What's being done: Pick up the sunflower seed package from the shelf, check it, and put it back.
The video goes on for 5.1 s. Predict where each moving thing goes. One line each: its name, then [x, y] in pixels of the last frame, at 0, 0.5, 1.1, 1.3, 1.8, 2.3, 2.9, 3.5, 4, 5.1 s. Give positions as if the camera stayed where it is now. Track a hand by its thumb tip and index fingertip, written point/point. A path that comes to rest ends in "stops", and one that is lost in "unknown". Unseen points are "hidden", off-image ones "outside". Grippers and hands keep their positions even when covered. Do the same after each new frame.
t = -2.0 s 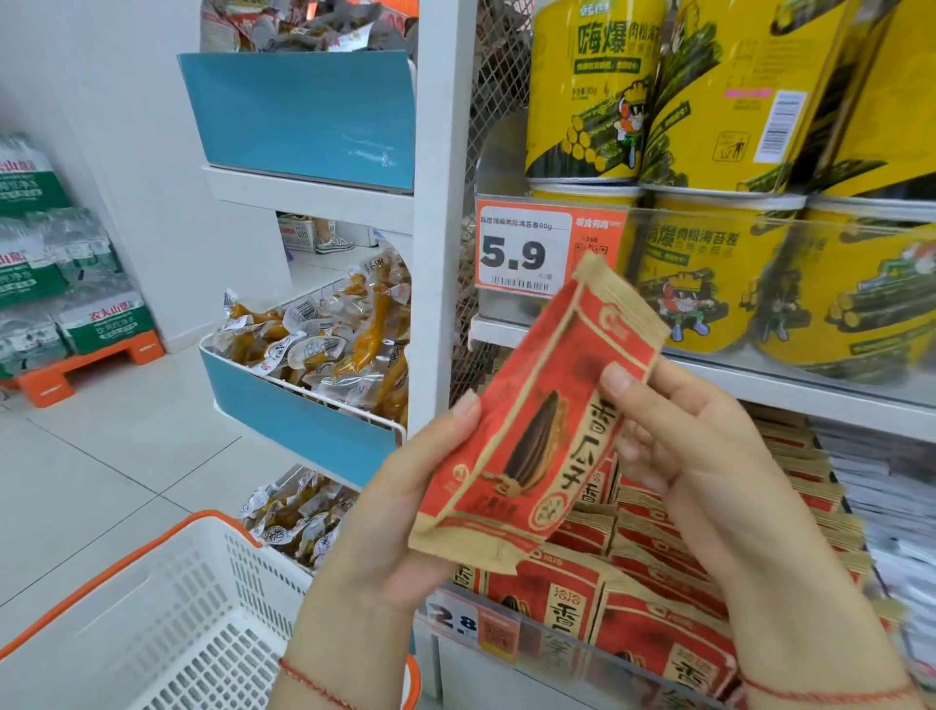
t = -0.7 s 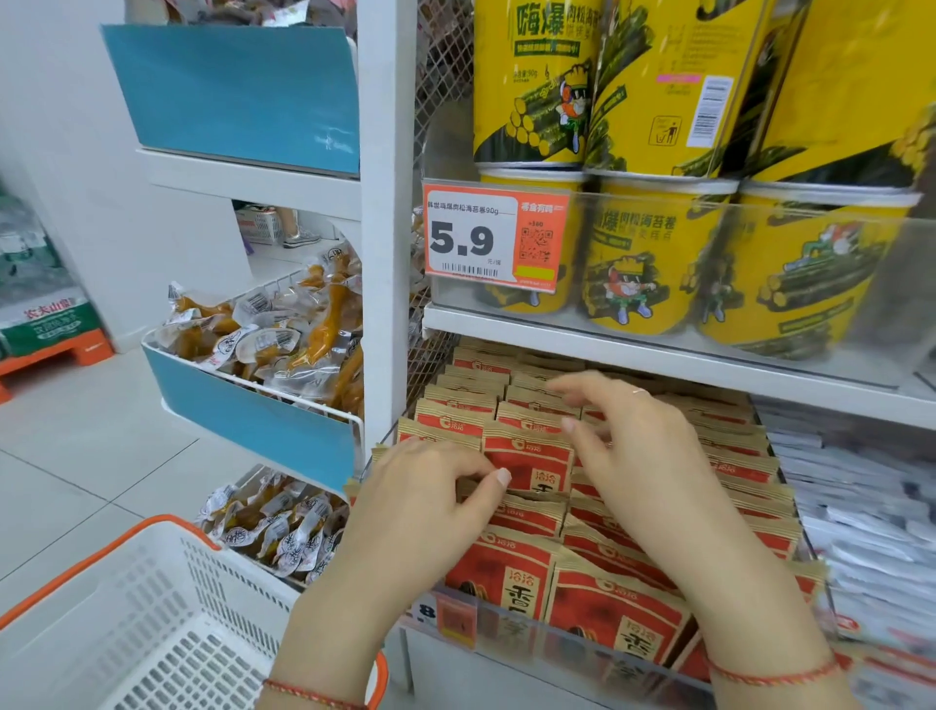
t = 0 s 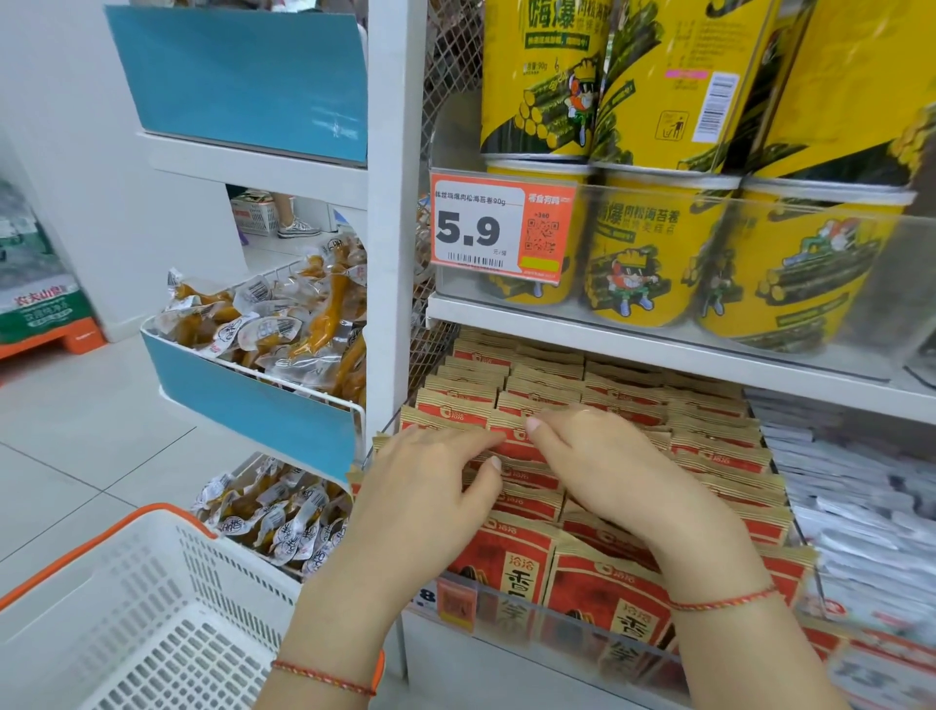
red sunflower seed packet: [515, 442] [546, 471] stops
red sunflower seed packet: [529, 477] [524, 477] [585, 312] [553, 364] [508, 431] [487, 431] [389, 367] [381, 369] [400, 364] [512, 425]
left hand: [500, 448]/[510, 417] [501, 445]/[476, 491] [518, 438]/[470, 427] [491, 381]/[457, 339] [572, 442]/[489, 319] [503, 414]/[539, 353] [399, 340]/[370, 309] [400, 322]/[347, 307] [399, 326]/[416, 301] [536, 460]/[518, 350]
right hand: [527, 416]/[523, 437] [532, 456]/[535, 467] [695, 255]/[670, 263] [656, 270]/[649, 290] [562, 307]/[547, 339] [536, 322]/[514, 347] [471, 460]/[460, 457] [461, 439]/[453, 415] [501, 423]/[480, 433] [566, 336]/[554, 342]

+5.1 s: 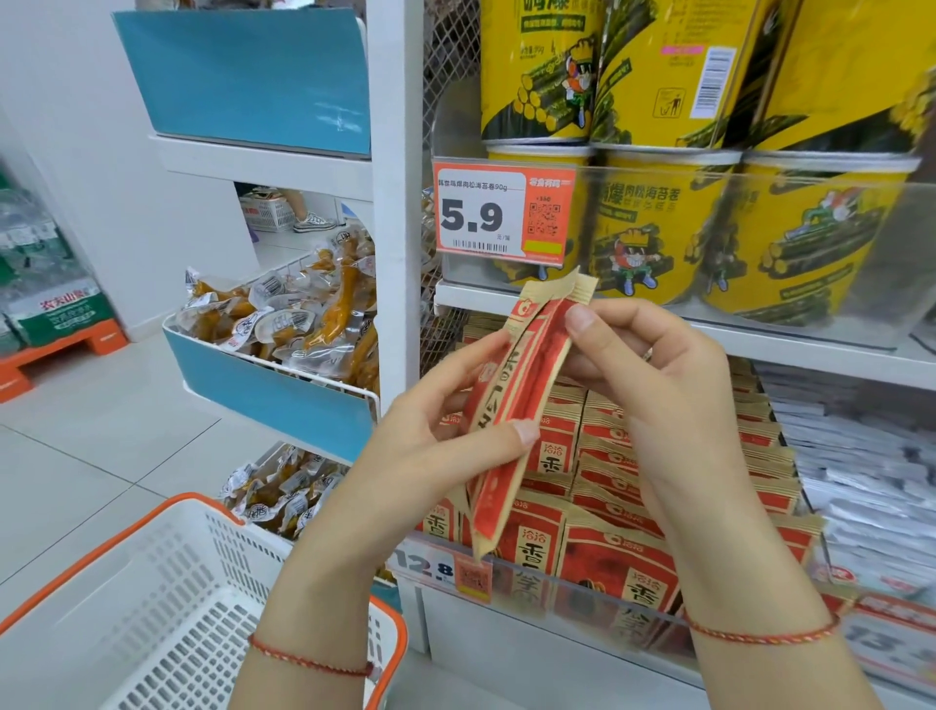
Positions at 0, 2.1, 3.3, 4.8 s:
red sunflower seed packet: [519, 403] [536, 348] [534, 444] hidden
red sunflower seed packet: [535, 485] [535, 485] [535, 485] [557, 363]
left hand: [543, 434]/[523, 332] [446, 333]/[510, 340] [504, 452]/[532, 460] [516, 371]/[522, 359]
right hand: [569, 315]/[557, 321] [598, 314]/[583, 310] [563, 395]/[538, 384] [701, 256]/[656, 259]

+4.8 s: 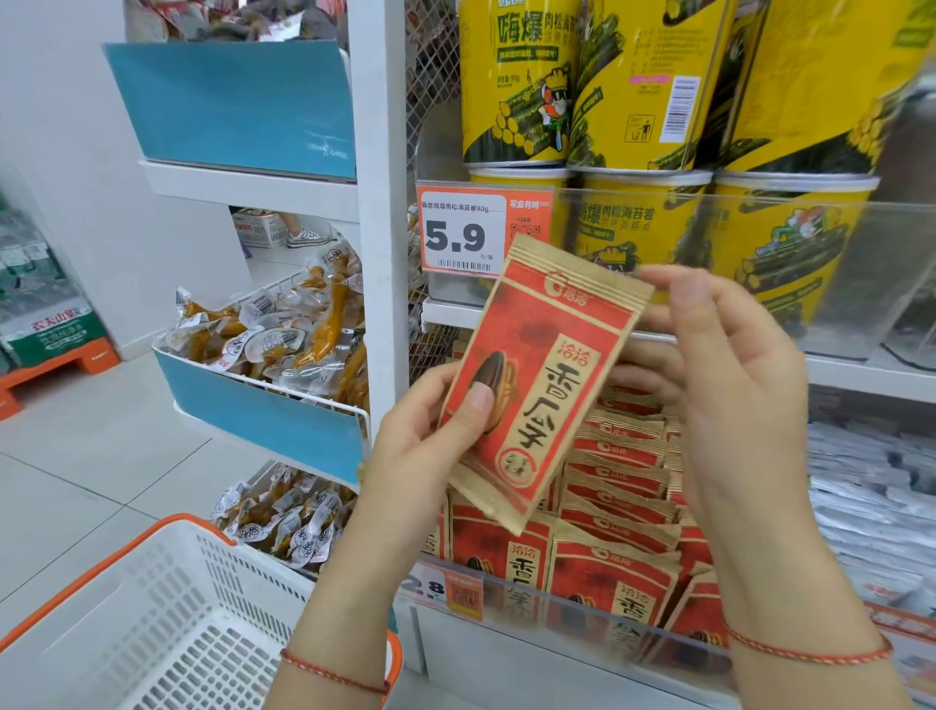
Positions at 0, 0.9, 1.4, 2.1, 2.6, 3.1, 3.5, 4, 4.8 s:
red sunflower seed packet: [538, 381] [511, 418] [388, 356] [429, 359] [415, 378] [497, 414] [502, 415] [400, 359] [477, 387]
left hand: [499, 389]/[505, 376] [476, 372]/[509, 380] [369, 369]/[415, 354] [401, 361]/[429, 360] [400, 327]/[427, 314] [532, 415]/[525, 344] [516, 426]/[526, 356] [419, 341]/[366, 321] unknown
right hand: [668, 278]/[627, 280] [586, 311]/[561, 323] [428, 460]/[431, 464] [506, 379]/[488, 393] [498, 410]/[481, 441] [555, 332]/[545, 334] [560, 333]/[545, 343] [476, 441]/[466, 429] [516, 384]/[500, 370]

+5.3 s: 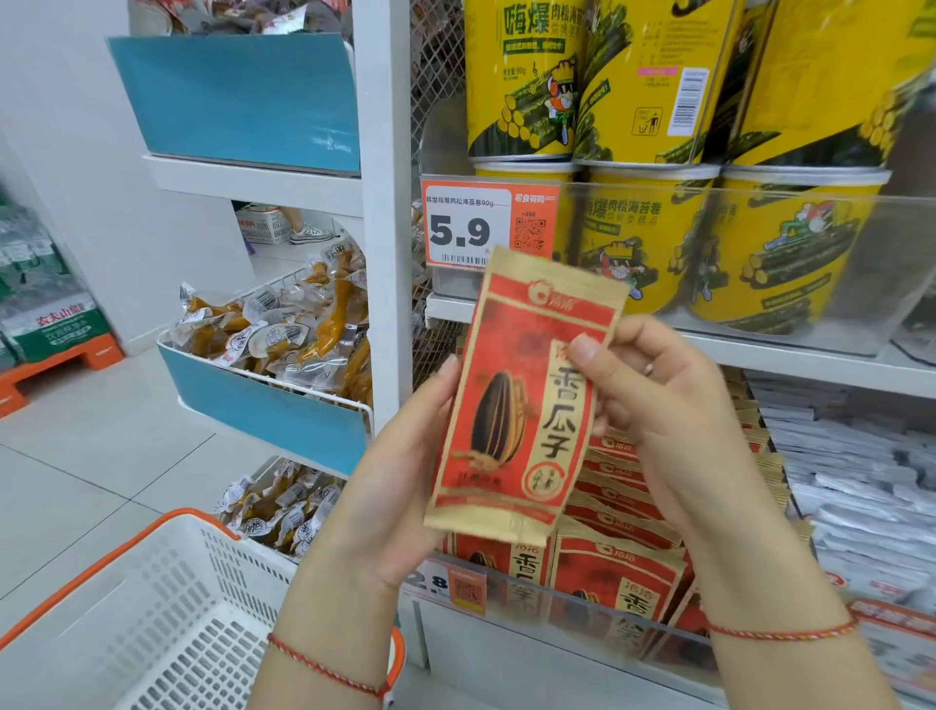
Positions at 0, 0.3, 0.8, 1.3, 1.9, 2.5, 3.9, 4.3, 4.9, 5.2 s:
red sunflower seed packet: [526, 398] [592, 330] [527, 439] [521, 479] [515, 478] [522, 525] stops
red sunflower seed packet: [500, 564] [500, 564] [500, 564] [500, 564] [500, 564] [480, 426] [506, 418] [507, 426] [504, 420] [512, 407]
left hand: [472, 367]/[505, 374] [479, 419]/[494, 427] [507, 453]/[466, 376] [502, 446]/[497, 452] [500, 496]/[507, 489] [439, 367]/[456, 365] [467, 385]/[504, 392] unknown
right hand: [579, 343]/[576, 348] [635, 315]/[649, 323] [545, 420]/[558, 422] [525, 437]/[514, 437] [528, 440]/[503, 440] [507, 451]/[491, 427] [615, 301]/[554, 320] [592, 305]/[562, 332] [585, 306]/[549, 336] [577, 350]/[565, 362]

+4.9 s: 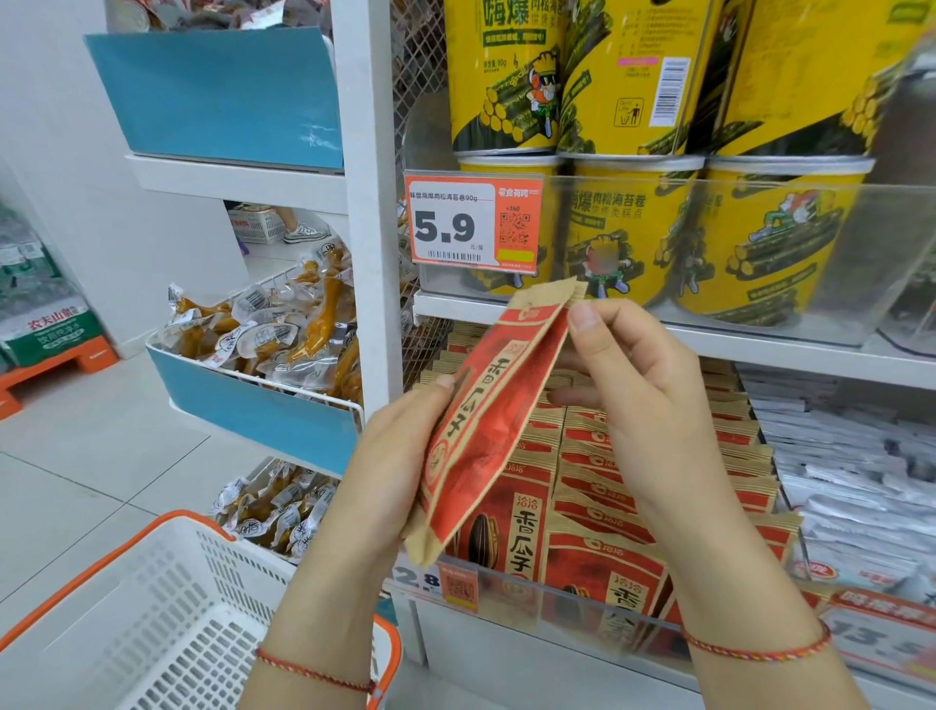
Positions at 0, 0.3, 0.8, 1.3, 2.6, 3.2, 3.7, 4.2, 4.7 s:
red sunflower seed packet: [487, 417] [496, 404] [495, 379] [507, 366] [404, 356] [439, 375] [472, 387] [493, 472] [498, 474]
left hand: [452, 374]/[484, 416] [457, 368]/[474, 363] [505, 402]/[497, 341] [507, 402]/[500, 346] [404, 356]/[423, 337] [429, 386]/[460, 360] [468, 421]/[485, 373] [472, 424]/[484, 383] [451, 394]/[485, 379]
right hand: [567, 301]/[532, 331] [562, 345]/[551, 358] [582, 314]/[562, 304] [577, 317]/[572, 285] [517, 380]/[483, 373] [496, 394]/[478, 398] [502, 422]/[502, 392] [508, 442]/[518, 422] [506, 421]/[533, 439]

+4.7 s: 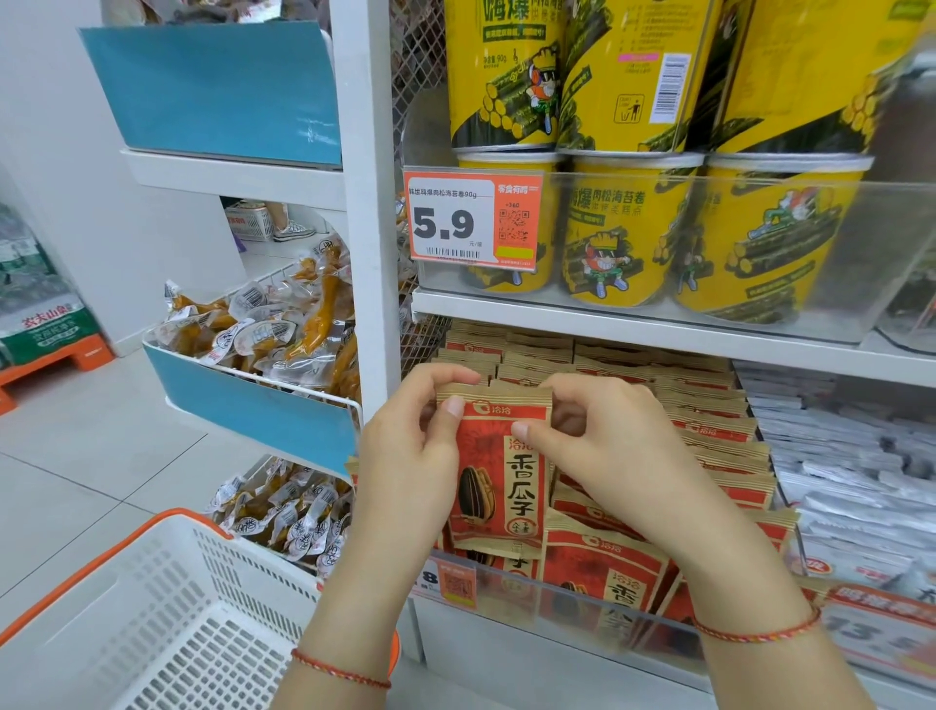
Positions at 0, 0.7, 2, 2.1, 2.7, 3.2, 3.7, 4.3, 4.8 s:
red sunflower seed packet: [497, 471] [502, 526] [513, 549] stops
red sunflower seed packet: hidden hidden [618, 368] [618, 368] [604, 372] [615, 381] [600, 368] [551, 399] [521, 414]
left hand: [449, 391]/[484, 377] [505, 447]/[508, 445] [614, 380]/[598, 360] [612, 382]/[597, 384] [617, 388]/[595, 383] [553, 373]/[564, 369] [603, 368]/[598, 323] [550, 403]/[542, 368] [474, 352]/[522, 367]
right hand: [505, 418]/[531, 436] [484, 443]/[492, 442] [616, 389]/[623, 403] [626, 389]/[628, 414] [627, 376]/[630, 389] [643, 413]/[626, 391] [760, 285]/[674, 258] [593, 300]/[578, 278] [575, 296]/[545, 307]

